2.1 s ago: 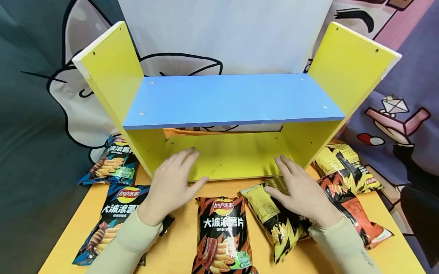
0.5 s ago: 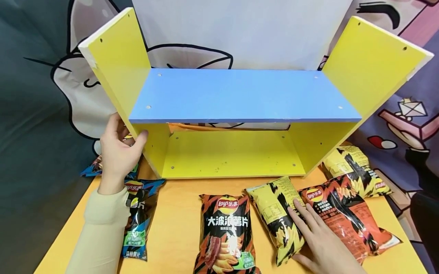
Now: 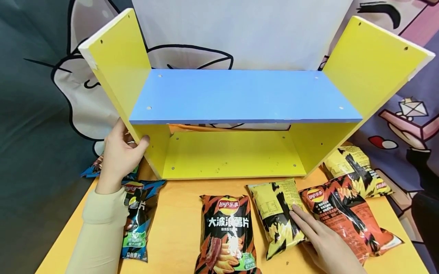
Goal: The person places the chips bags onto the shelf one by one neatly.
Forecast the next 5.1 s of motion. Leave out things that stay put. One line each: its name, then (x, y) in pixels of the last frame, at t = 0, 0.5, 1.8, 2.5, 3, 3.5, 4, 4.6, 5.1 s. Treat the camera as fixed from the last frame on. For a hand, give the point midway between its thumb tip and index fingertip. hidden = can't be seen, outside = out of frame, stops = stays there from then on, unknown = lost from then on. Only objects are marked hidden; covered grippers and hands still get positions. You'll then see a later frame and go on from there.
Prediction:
yellow and black chips bag: (277, 215) (281, 206) (279, 195) (276, 194) (275, 194) (274, 192) (275, 191) (286, 184) (308, 176)
right hand: (296, 229) (304, 218) (301, 170) (293, 192) (289, 190) (289, 191) (288, 189) (299, 188) (323, 183)

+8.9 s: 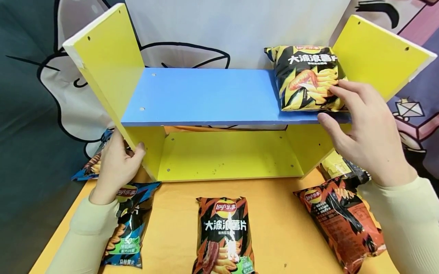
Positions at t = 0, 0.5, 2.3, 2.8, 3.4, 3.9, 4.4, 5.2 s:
orange and black chips bag: (342, 221) (342, 221) (342, 221) (338, 221) (329, 218) (317, 215) (289, 208) (287, 213)
right hand: (326, 101) (346, 131) unknown

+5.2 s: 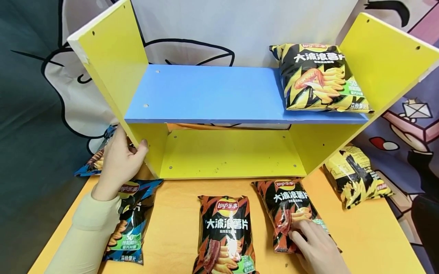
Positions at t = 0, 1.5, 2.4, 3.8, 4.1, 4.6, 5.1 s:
orange and black chips bag: (292, 214) (292, 216) (292, 218) (289, 216) (289, 212) (292, 196) (285, 151)
right hand: (293, 241) (311, 217) (302, 223) (299, 231) (300, 227) (309, 213) unknown

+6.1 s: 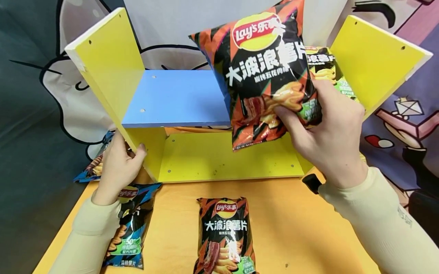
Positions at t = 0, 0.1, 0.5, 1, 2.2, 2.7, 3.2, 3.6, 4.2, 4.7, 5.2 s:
orange and black chips bag: (262, 75) (260, 70) (242, 64) (243, 83) (240, 85) (242, 81) (242, 81) (242, 83) stops
right hand: (289, 97) (288, 94) (269, 82) (263, 78) (256, 84) (260, 85) (261, 88) (265, 84) (299, 99) (328, 128) (321, 148)

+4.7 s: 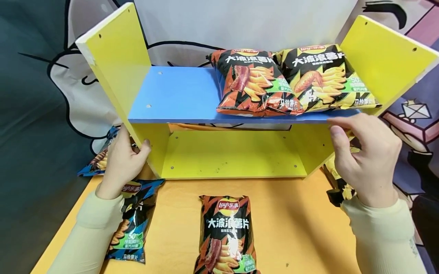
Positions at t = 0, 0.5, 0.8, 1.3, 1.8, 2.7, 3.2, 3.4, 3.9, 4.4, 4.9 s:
orange and black chips bag: (226, 235) (226, 235) (226, 235) (226, 235) (226, 235) (226, 235) (226, 235) (229, 236) (235, 234) (242, 232) (244, 229)
left hand: (142, 130) (142, 131) (143, 132) (142, 132) (142, 131) (144, 159) (200, 222) (206, 227) (219, 222) (227, 223) (231, 223)
right hand: (334, 121) (330, 145) (338, 150) (334, 142) (325, 155) stops

